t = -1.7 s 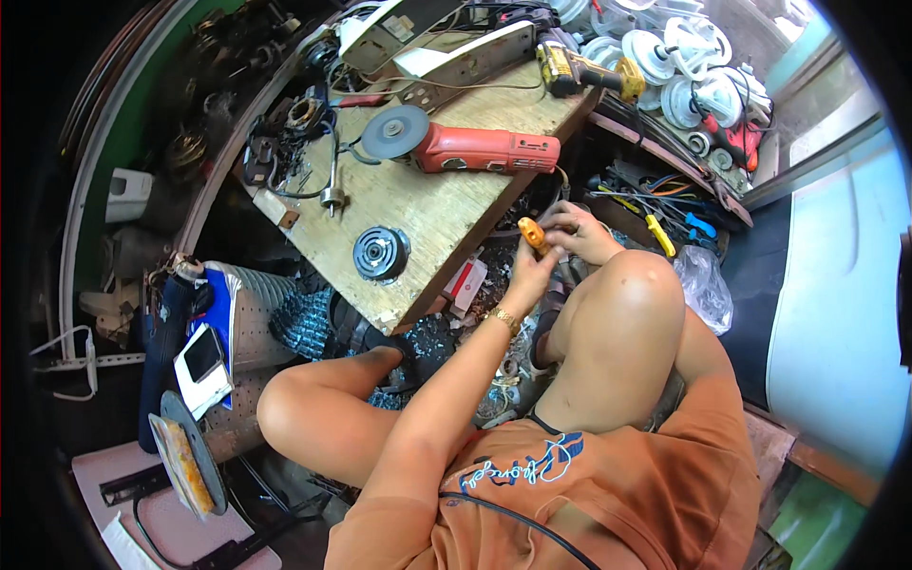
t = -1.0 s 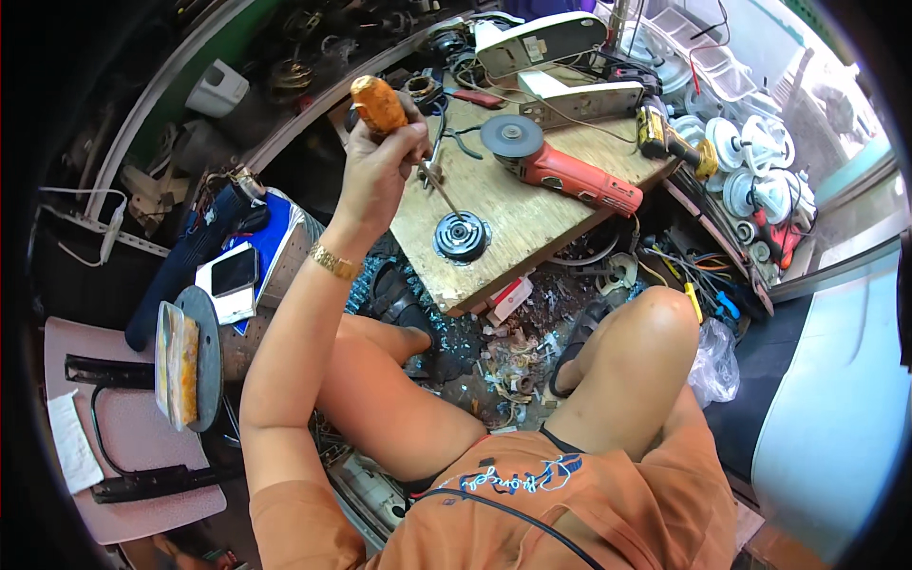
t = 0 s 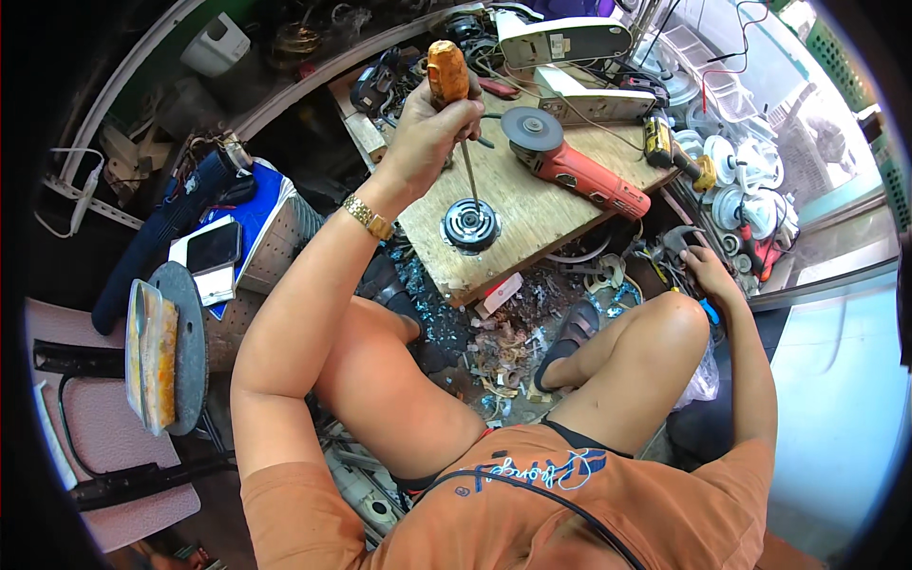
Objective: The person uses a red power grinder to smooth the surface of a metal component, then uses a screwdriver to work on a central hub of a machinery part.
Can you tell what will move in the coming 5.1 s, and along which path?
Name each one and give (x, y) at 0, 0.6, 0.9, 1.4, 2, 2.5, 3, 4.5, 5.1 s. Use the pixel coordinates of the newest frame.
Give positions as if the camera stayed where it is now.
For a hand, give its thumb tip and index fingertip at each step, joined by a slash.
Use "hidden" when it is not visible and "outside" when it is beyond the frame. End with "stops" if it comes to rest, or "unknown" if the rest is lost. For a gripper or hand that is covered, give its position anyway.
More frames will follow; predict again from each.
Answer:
orange-handled screwdriver: (459, 118) (462, 118) (463, 118) (471, 117) (461, 120) (477, 118) (487, 120) (494, 119) (505, 127)
claw hammer: (693, 259) (683, 243) (681, 239) (686, 231) (609, 3) (750, 84) (719, 99) (812, 56) (768, 83)
left hand: (480, 105)/(479, 96) (486, 107)/(482, 94) (486, 106)/(484, 92) (494, 107)/(492, 94) (492, 111)/(487, 101) (505, 104)/(501, 96) (512, 113)/(511, 103) (525, 108)/(523, 100) (531, 121)/(535, 110)
right hand: (680, 254)/(683, 269) (672, 238)/(675, 254) (668, 232)/(670, 249) (664, 227)/(663, 238) outside outside/(714, 18) (686, 20)/(678, 49) unknown

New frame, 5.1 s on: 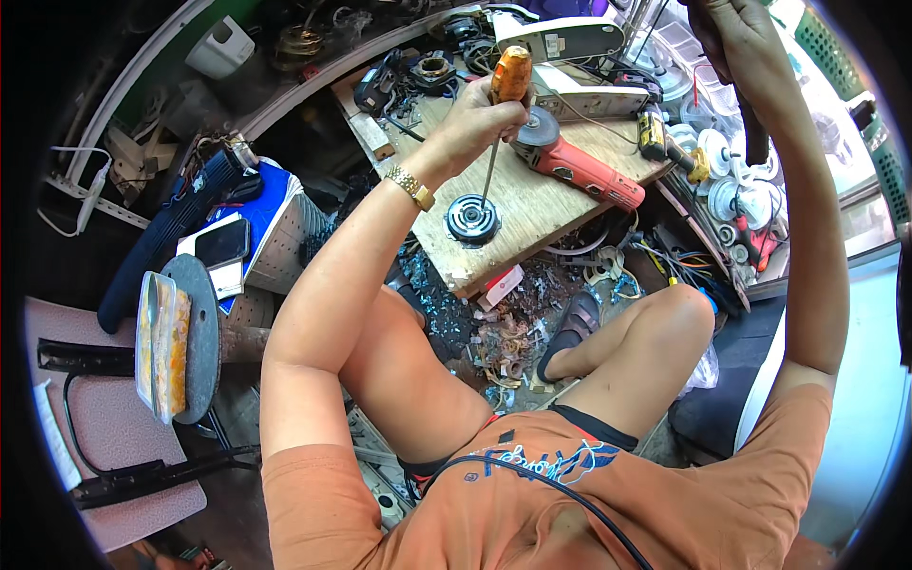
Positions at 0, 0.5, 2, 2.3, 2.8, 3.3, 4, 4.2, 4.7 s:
orange-handled screwdriver: (502, 123) (497, 122) (476, 114) (519, 158) (516, 142) (463, 104) (467, 108) (471, 111) (492, 118)
claw hammer: (741, 71) (727, 72) (760, 95) (648, 215) (576, 280) (586, 254) (585, 253) (585, 253) (659, 103)
left hand: (526, 117)/(529, 106) (526, 113)/(527, 106) (506, 104)/(507, 96) (535, 192)/(548, 175) (567, 161)/(563, 160) (504, 75)/(488, 93) (506, 80)/(499, 99) (509, 82)/(501, 103) (541, 98)/(535, 102)
right hand: outside/(680, 5) outside/(666, 11) (747, 8)/(731, 37) (619, 219)/(621, 207) (557, 287)/(560, 281) (570, 255)/(573, 250) (570, 253)/(575, 250) (570, 252)/(576, 251) (651, 96)/(645, 100)

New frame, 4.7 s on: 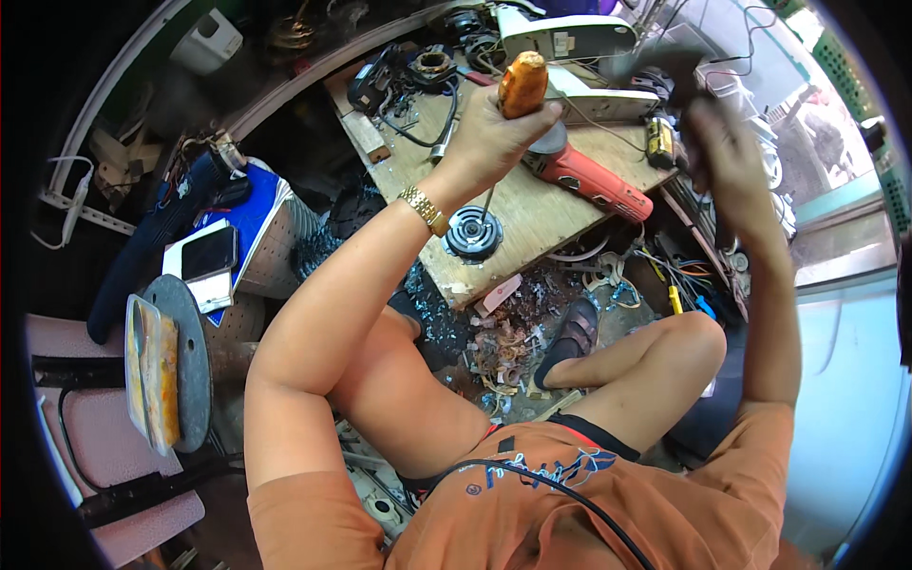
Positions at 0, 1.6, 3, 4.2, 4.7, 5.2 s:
orange-handled screwdriver: (509, 128) (548, 144) (671, 291) hidden (635, 301) (635, 301)
claw hammer: (695, 128) (555, 178) (669, 262) hidden (607, 279) (607, 279)
left hand: (566, 110)/(558, 113) (519, 170)/(527, 121) (471, 230)/(492, 191) (737, 385)/(765, 387) (557, 299)/(570, 279) (489, 301)/(498, 289)
right hand: (689, 122)/(679, 121) (533, 161)/(554, 136) (674, 290)/(662, 273) (676, 225)/(673, 216) (668, 399)/(671, 394) (584, 416)/(584, 417)

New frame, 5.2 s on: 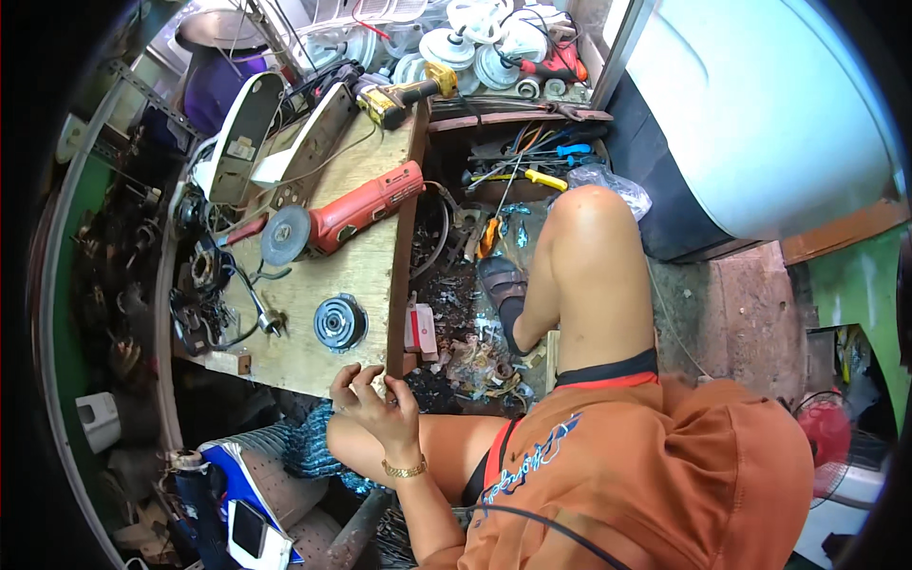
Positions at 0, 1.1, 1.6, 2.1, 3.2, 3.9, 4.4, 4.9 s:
red angle grinder: (346, 211) (346, 211) (346, 211) (346, 211) (346, 211) (346, 211) (345, 212) (325, 227)
left hand: (389, 381)/(380, 371) (383, 375)/(378, 366) (643, 438)/(655, 420) (657, 389)/(653, 377) (755, 321)/(750, 312) (706, 321)/(698, 307) (365, 330)/(314, 334) (411, 271)/(353, 254)
right hand: (588, 330)/(591, 329) (632, 352)/(633, 354) (661, 230)/(660, 240) (662, 155)/(656, 154) (622, 166)/(622, 169) (520, 71)/(519, 68) (374, 240)/(342, 194) (331, 221)/(324, 198)

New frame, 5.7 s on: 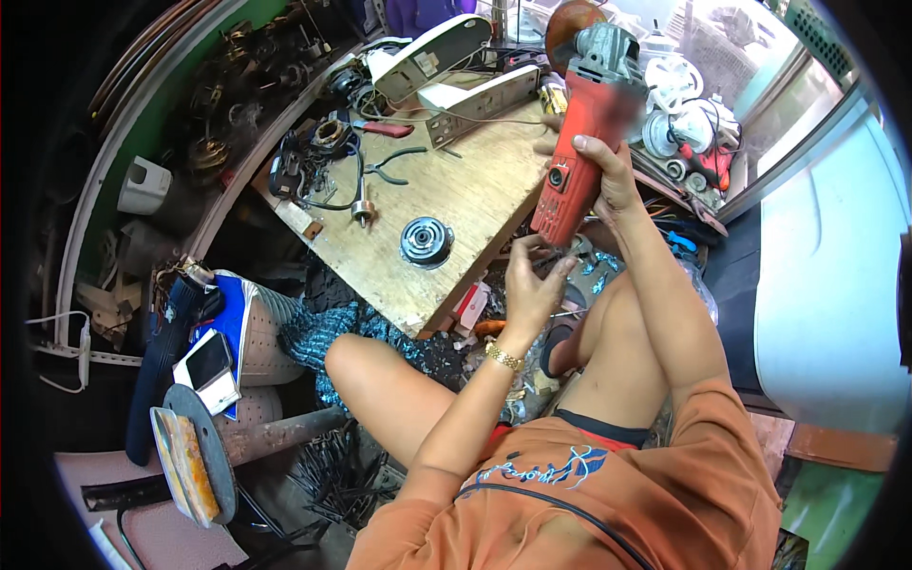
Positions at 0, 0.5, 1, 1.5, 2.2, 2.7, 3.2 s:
red angle grinder: (587, 138) (576, 153) (546, 176) (506, 221) stops
round metal motor housing: (426, 241) (426, 241) (424, 241) (437, 228) stops
left hand: (576, 257)/(541, 235) (579, 261)/(555, 254) (441, 261)/(394, 245) (447, 253)/(411, 226) (451, 248)/(415, 224) stops
right hand: (574, 140)/(565, 117) (557, 156)/(566, 140) (526, 190)/(537, 164) (493, 237)/(500, 209) stops

